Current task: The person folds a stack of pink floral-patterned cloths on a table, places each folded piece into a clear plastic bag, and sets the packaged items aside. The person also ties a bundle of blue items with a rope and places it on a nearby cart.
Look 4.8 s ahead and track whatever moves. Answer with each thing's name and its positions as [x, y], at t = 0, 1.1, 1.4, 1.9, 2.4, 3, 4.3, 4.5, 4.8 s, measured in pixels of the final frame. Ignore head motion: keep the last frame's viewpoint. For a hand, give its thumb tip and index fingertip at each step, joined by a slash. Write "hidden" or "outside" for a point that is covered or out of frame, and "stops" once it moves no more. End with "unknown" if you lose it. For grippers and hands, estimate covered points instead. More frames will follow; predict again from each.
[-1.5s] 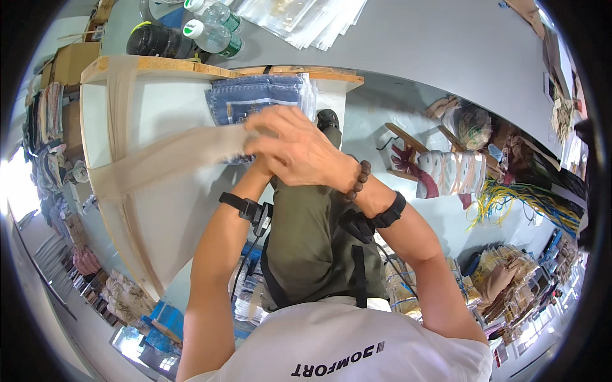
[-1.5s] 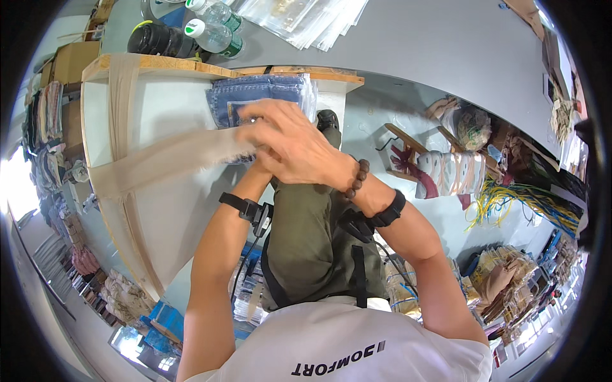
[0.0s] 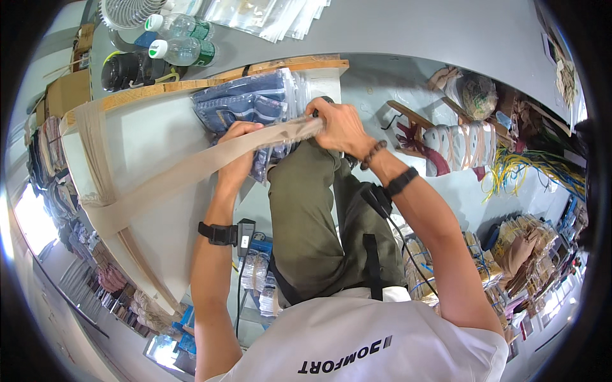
wide beige fabric strip: [206, 162] [194, 143] [202, 160] [204, 134] [211, 163] [243, 168] [176, 159] [170, 160] [171, 163]
left hand: [257, 135]/[259, 128] [278, 122]/[272, 121] [260, 139]/[259, 135] [282, 132]/[278, 127] [276, 132]/[279, 131] [274, 125]/[271, 133] [284, 117]/[289, 116] [279, 115]/[289, 126] [267, 109]/[282, 113]
right hand: [316, 125]/[309, 115] [297, 120]/[298, 117] [316, 119]/[317, 111] [300, 126]/[303, 123] [320, 130]/[313, 119] [329, 120]/[323, 114] [268, 111]/[261, 85] [284, 125]/[283, 116] [292, 118]/[283, 114]

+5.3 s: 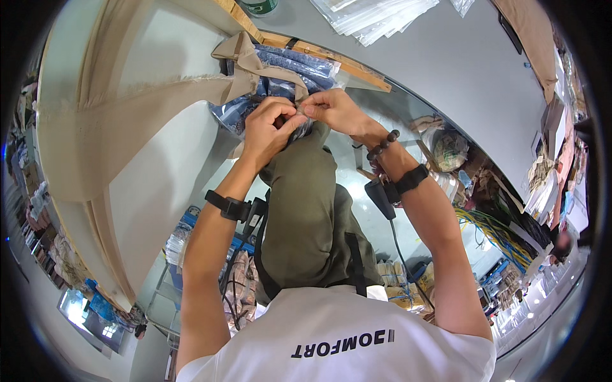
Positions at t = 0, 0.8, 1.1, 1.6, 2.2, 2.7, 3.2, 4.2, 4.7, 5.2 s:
bundle of bagged blue cloths: [273, 88] [265, 109] [272, 105] stops
black strap: [291, 44] hidden hidden [297, 43] [344, 6] [262, 185] [262, 154] [251, 126] [251, 141] [250, 107]
left hand: [299, 120]/[289, 117] [273, 134]/[233, 116] [261, 152]/[255, 145] [282, 147]/[282, 143] [280, 134]/[282, 132] [255, 152]/[276, 152] [279, 152]/[279, 146] [272, 149]/[272, 152] [245, 166]/[257, 166] [275, 117]/[269, 114]
right hand: [305, 113]/[301, 114] [275, 74]/[259, 58] [296, 45]/[294, 40] [288, 43]/[298, 42] outside/[340, 29] [256, 131]/[279, 120] [246, 156]/[254, 147] [246, 95]/[255, 104] [262, 110]/[269, 111] [249, 100]/[261, 109]

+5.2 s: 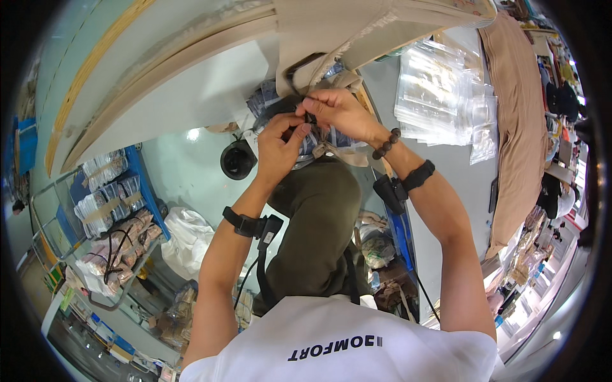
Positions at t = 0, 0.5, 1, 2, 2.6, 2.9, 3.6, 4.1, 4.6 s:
wide beige fabric strip: [316, 38] [316, 38] [316, 38] [316, 38] [316, 38] [316, 38] [316, 38] [210, 66] [238, 72]
black strap: [304, 105] [313, 96] [265, 128] [305, 129] [323, 118] stops
narrow beige fabric tether: hidden hidden hidden hidden hidden [133, 148] [201, 188] [174, 190] [171, 178]
small black thread snips: hidden hidden hidden hidden hidden hidden [299, 218] [289, 203] [271, 172]
left hand: [307, 129]/[303, 122] [296, 125]/[294, 126] [303, 131]/[302, 135] [305, 139]/[297, 134] [185, 128]/[174, 125] [176, 141]/[172, 138] [276, 146]/[297, 126] [234, 151]/[230, 136] [241, 149]/[242, 155]
right hand: [306, 100]/[305, 114] [332, 94]/[330, 100] [293, 137]/[291, 126] [309, 126]/[306, 130] [321, 138]/[320, 120] [264, 201]/[259, 197] [302, 220]/[295, 209] [285, 203]/[276, 197] [265, 169]/[266, 154]

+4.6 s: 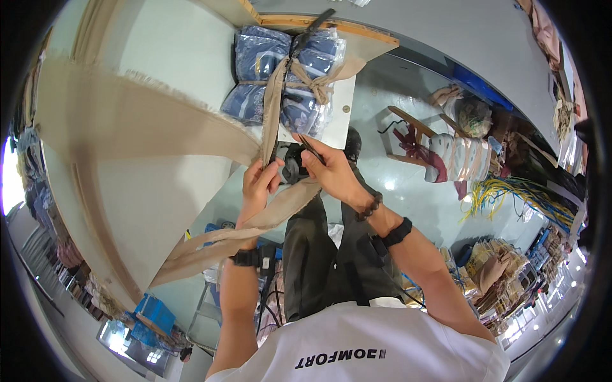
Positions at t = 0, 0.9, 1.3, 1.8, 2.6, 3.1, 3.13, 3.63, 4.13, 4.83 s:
bundle of bagged blue cloths: [284, 81] [284, 81] [284, 81] [284, 81] [284, 81] [284, 81] [284, 81] [280, 79] [281, 113] [321, 170]
wide beige fabric strip: [186, 129] [189, 108] [193, 103] [194, 106] [198, 96] [197, 100] [197, 99] [251, 98] stops
black strap: [296, 48] [296, 48] [284, 83] [282, 82] [288, 73] [288, 73] [288, 73] [292, 70] [291, 123] [336, 191]
small black thread snips: [310, 149] [272, 151] [265, 159] [265, 163] [272, 164] hidden hidden hidden hidden hidden
left hand: [272, 158]/[279, 161] [259, 161]/[269, 168] [265, 165]/[269, 169] [260, 169]/[267, 175] [260, 175]/[266, 180] [262, 182]/[265, 182] [258, 181]/[261, 181] [299, 194]/[295, 177] [279, 130]/[281, 122] [297, 188]/[305, 178]
right hand: [302, 153]/[293, 141] [276, 152]/[273, 156] [264, 160]/[263, 159] [267, 164]/[265, 167] [275, 164]/[274, 169] [261, 162]/[266, 169] [260, 165]/[264, 169] [302, 52]/[300, 42] [289, 59]/[289, 67] [318, 112]/[314, 109]

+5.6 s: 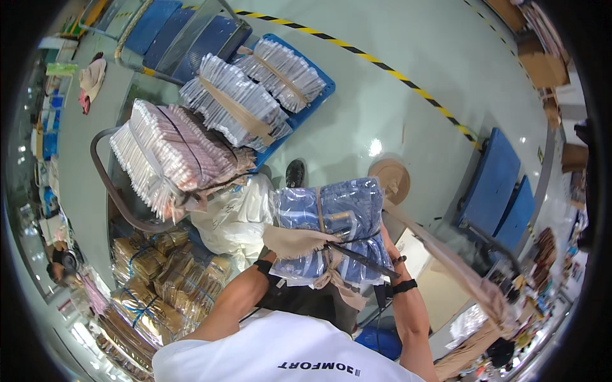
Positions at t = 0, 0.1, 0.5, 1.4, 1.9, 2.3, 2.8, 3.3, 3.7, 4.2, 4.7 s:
bundle of bagged blue cloths: [330, 232] [328, 216] [335, 109] [282, 71] stops
wide beige fabric strip: [449, 263] [449, 263] [449, 263] [449, 263] [449, 263] [449, 263] [496, 262] [426, 298] [469, 293] stops
black strap: [339, 246] [341, 232] [350, 106] hidden hidden hidden hidden hidden hidden hidden hidden
black strap: hidden hidden hidden hidden hidden hidden hidden [390, 275] [354, 223] [398, 298] [438, 322]
left hand: [283, 220]/[294, 221] [281, 210]/[294, 211] [285, 153]/[303, 153] [285, 108]/[274, 108] [266, 131]/[266, 119] [347, 212]/[351, 207] [477, 294]/[488, 279] [348, 288]/[351, 287] [338, 217]/[341, 214] [376, 279]/[377, 278] [424, 314]/[420, 313]
right hand: [369, 217]/[364, 208] [368, 210]/[366, 191] [369, 98]/[358, 105] [329, 51]/[331, 60] [368, 220]/[364, 219] [336, 289]/[335, 286] [363, 321]/[366, 316] [393, 299]/[394, 298] [390, 281]/[396, 280] [378, 289]/[383, 279] [425, 303]/[424, 298]

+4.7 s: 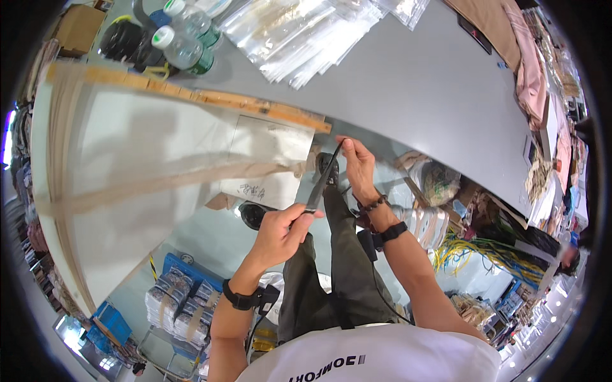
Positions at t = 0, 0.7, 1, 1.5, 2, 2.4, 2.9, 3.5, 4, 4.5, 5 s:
black strap: [323, 180] [240, 142] [238, 144] [238, 144] [238, 144] [238, 144] [238, 144] [238, 144] [238, 144] [238, 144] hidden
stack of pink floral cloths: [529, 72] [529, 72] [529, 72] [523, 64] [519, 64] [511, 58] [487, 43] [509, 37] [469, 24] [493, 24] [494, 47]
left hand: [308, 215]/[316, 214] [262, 183]/[258, 172] [220, 221]/[210, 213] [437, 113]/[433, 107] [529, 92]/[515, 75] [507, 46]/[498, 45] [482, 35]/[465, 21] [506, 46]/[489, 22] outside unknown
right hand: [341, 141]/[336, 140] [365, 170]/[364, 166] [439, 193]/[435, 184] [528, 109]/[535, 112] [525, 101]/[526, 102] [518, 69]/[517, 62] [503, 84]/[496, 93] [533, 28]/[536, 28] [492, 63]/[493, 65] [550, 98]/[547, 94] [543, 138]/[538, 135]

